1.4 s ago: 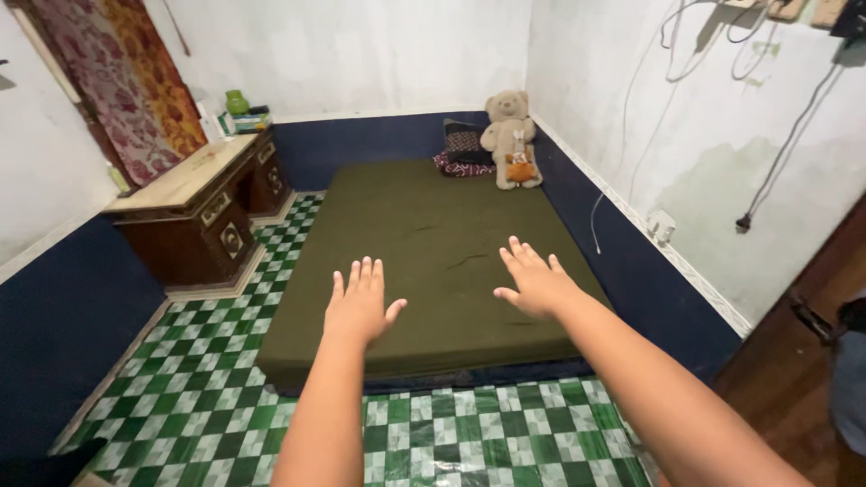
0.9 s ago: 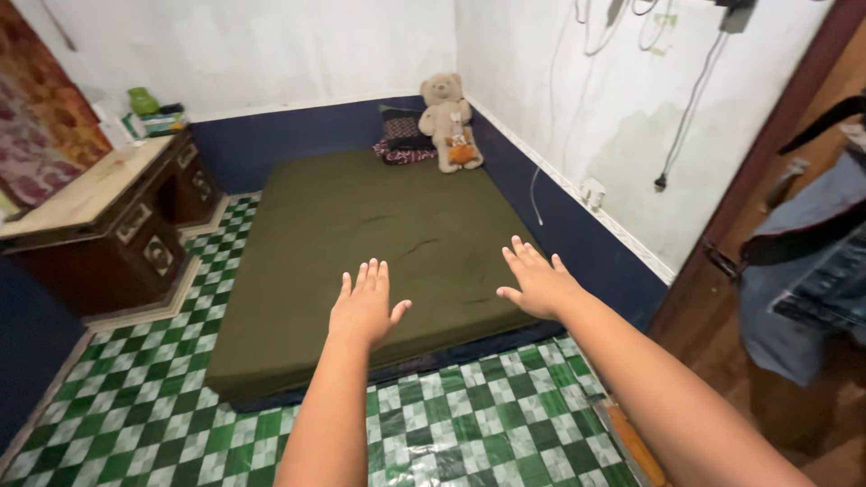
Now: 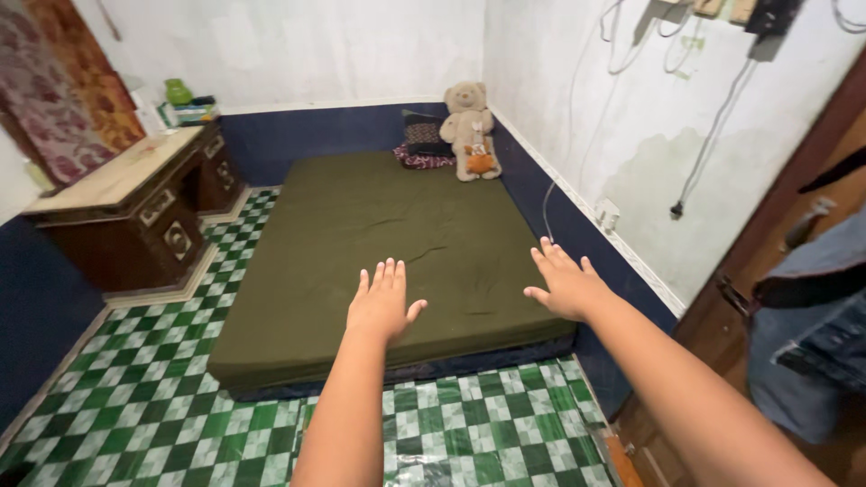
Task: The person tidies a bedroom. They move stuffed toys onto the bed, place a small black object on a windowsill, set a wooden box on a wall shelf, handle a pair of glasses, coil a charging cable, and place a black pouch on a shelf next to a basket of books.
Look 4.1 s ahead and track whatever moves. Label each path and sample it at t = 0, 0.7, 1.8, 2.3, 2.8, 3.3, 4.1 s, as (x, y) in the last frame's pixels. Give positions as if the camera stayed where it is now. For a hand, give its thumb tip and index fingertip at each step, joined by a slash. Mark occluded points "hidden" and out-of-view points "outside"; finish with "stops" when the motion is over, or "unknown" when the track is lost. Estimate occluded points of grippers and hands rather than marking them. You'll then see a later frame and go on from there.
left hand: (423, 303)/(398, 261) (320, 329)/(280, 293) outside outside outside outside (322, 338)/(303, 310)
right hand: (529, 293)/(536, 250) (439, 292)/(436, 249) (164, 435)/(134, 383) outside outside (210, 412)/(188, 365) (432, 313)/(433, 273)

